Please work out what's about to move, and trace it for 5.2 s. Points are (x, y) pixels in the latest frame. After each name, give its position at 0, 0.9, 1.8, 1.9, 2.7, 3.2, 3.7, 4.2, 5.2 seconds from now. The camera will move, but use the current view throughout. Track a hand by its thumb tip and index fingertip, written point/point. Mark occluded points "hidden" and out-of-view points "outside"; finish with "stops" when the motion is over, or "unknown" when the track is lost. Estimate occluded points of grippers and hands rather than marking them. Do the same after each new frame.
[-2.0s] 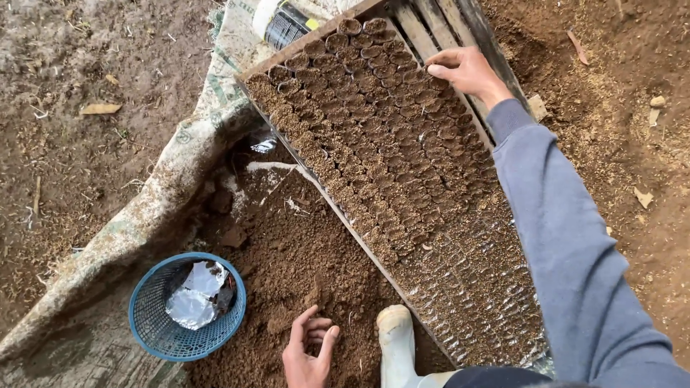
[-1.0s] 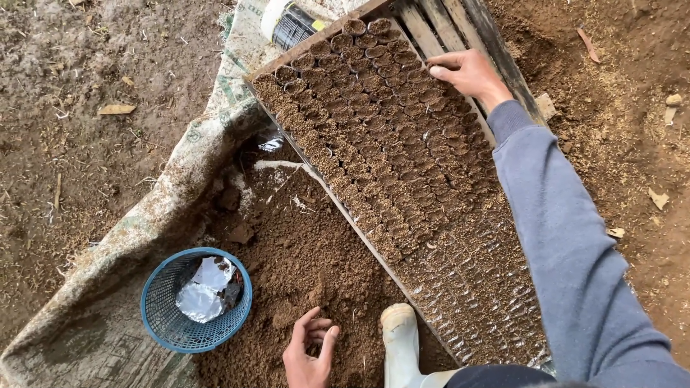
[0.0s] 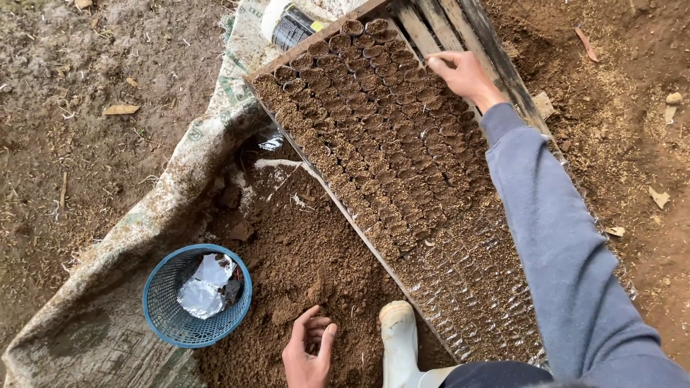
small clear plastic seedling sleeve: hidden hidden (194, 288) (190, 287) outside (330, 369) outside outside outside
left hand: (331, 327)/(318, 307) (294, 333)/(285, 319) (207, 283)/(201, 294) (201, 286)/(196, 291) outside outside/(304, 380) outside outside outside

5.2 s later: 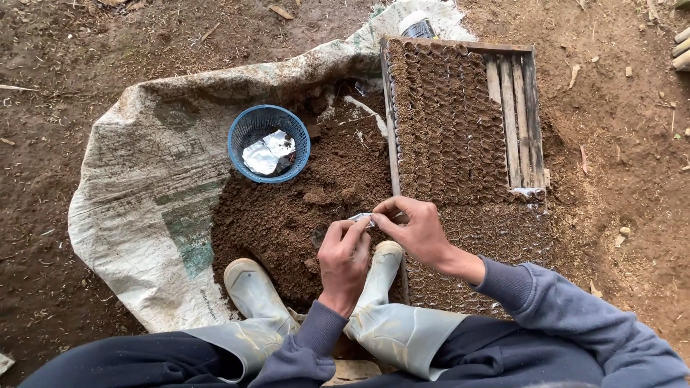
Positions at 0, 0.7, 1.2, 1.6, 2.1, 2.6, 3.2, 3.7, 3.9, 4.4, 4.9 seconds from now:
small clear plastic seedling sleeve: (360, 221) (357, 228) (325, 211) (320, 209) (323, 208) (329, 212) (335, 207) (331, 208) (332, 211) (331, 217) (337, 224)
left hand: (363, 231)/(368, 222) (360, 240)/(360, 229) (329, 214)/(326, 202) (327, 214)/(321, 201) (331, 213)/(324, 201) (335, 218)/(329, 204) (340, 214)/(333, 202) (338, 215)/(332, 203) (336, 218)/(335, 204) (332, 222)/(334, 211) (337, 227)/(341, 218)
right hand: (373, 218)/(372, 212) (365, 234)/(363, 233) (341, 202)/(348, 183) (345, 193)/(352, 195) (342, 198)/(357, 181) (354, 201)/(358, 197) (358, 191)/(358, 191) (359, 189)/(356, 190) (351, 181)/(352, 181) (348, 206)/(355, 206) (361, 209)/(361, 211)

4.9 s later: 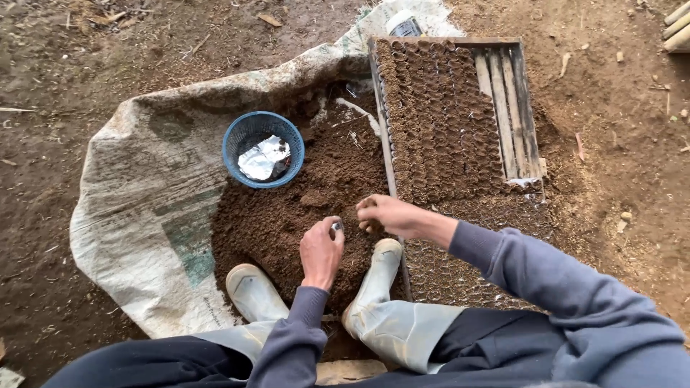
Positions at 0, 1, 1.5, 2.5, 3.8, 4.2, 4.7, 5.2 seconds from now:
small clear plastic seedling sleeve: (335, 227) (329, 224) (331, 226) (335, 231) (342, 227) (342, 207) stops
left hand: (335, 231)/(338, 221) (329, 228)/(332, 218) (331, 229)/(335, 219) (333, 242)/(335, 226) (343, 233)/(346, 219) (332, 212)/(329, 213) (322, 206)/(337, 216) (330, 208)/(344, 217)
right hand: (357, 211)/(358, 213) (360, 201)/(355, 192) (345, 215)/(351, 213) (356, 235)/(342, 219) (344, 228)/(343, 222) (351, 205)/(349, 202) (347, 203)/(344, 196) (344, 213)/(343, 207)

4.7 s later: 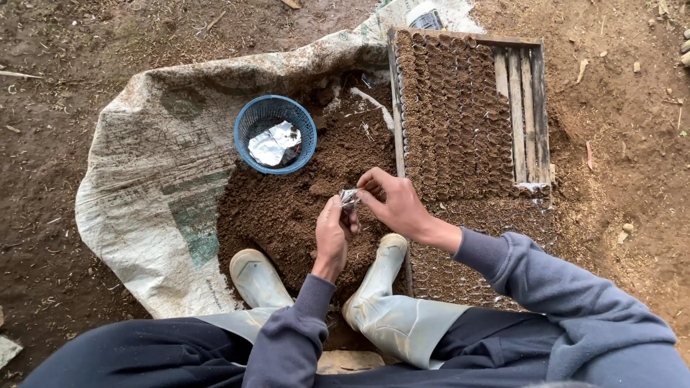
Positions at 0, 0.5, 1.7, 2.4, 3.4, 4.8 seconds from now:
small clear plastic seedling sleeve: (349, 198) (349, 197) (350, 199) (346, 210) (349, 211) (342, 210)
left hand: (334, 195)/(349, 206) (342, 198)/(356, 208) (339, 195)/(350, 203) (329, 188)/(353, 194) (322, 188)/(351, 192) (328, 188)/(349, 206)
right hand: (360, 194)/(358, 186) (357, 204)/(355, 198) (359, 197)/(360, 198) (353, 209)/(349, 208) (353, 199)/(349, 198) (356, 218)/(349, 216)

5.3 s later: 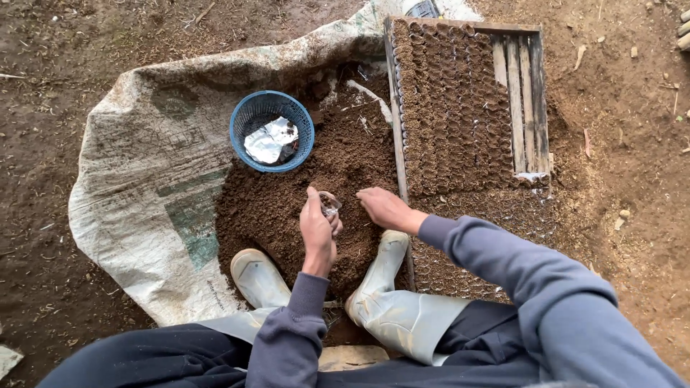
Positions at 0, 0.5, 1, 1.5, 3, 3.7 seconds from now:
small clear plastic seedling sleeve: (329, 208) (331, 207) (332, 209) (340, 211) (349, 213) (351, 211)
left hand: (309, 190)/(334, 201) (312, 189)/(335, 200) (313, 191)/(336, 201) (321, 194)/(345, 203) (335, 197)/(353, 213) (341, 196)/(353, 216)
right hand: (363, 205)/(359, 195) (358, 191)/(366, 195) (359, 193)/(359, 184) (362, 205)/(370, 207) (358, 214)/(349, 211) (355, 211)/(353, 203)

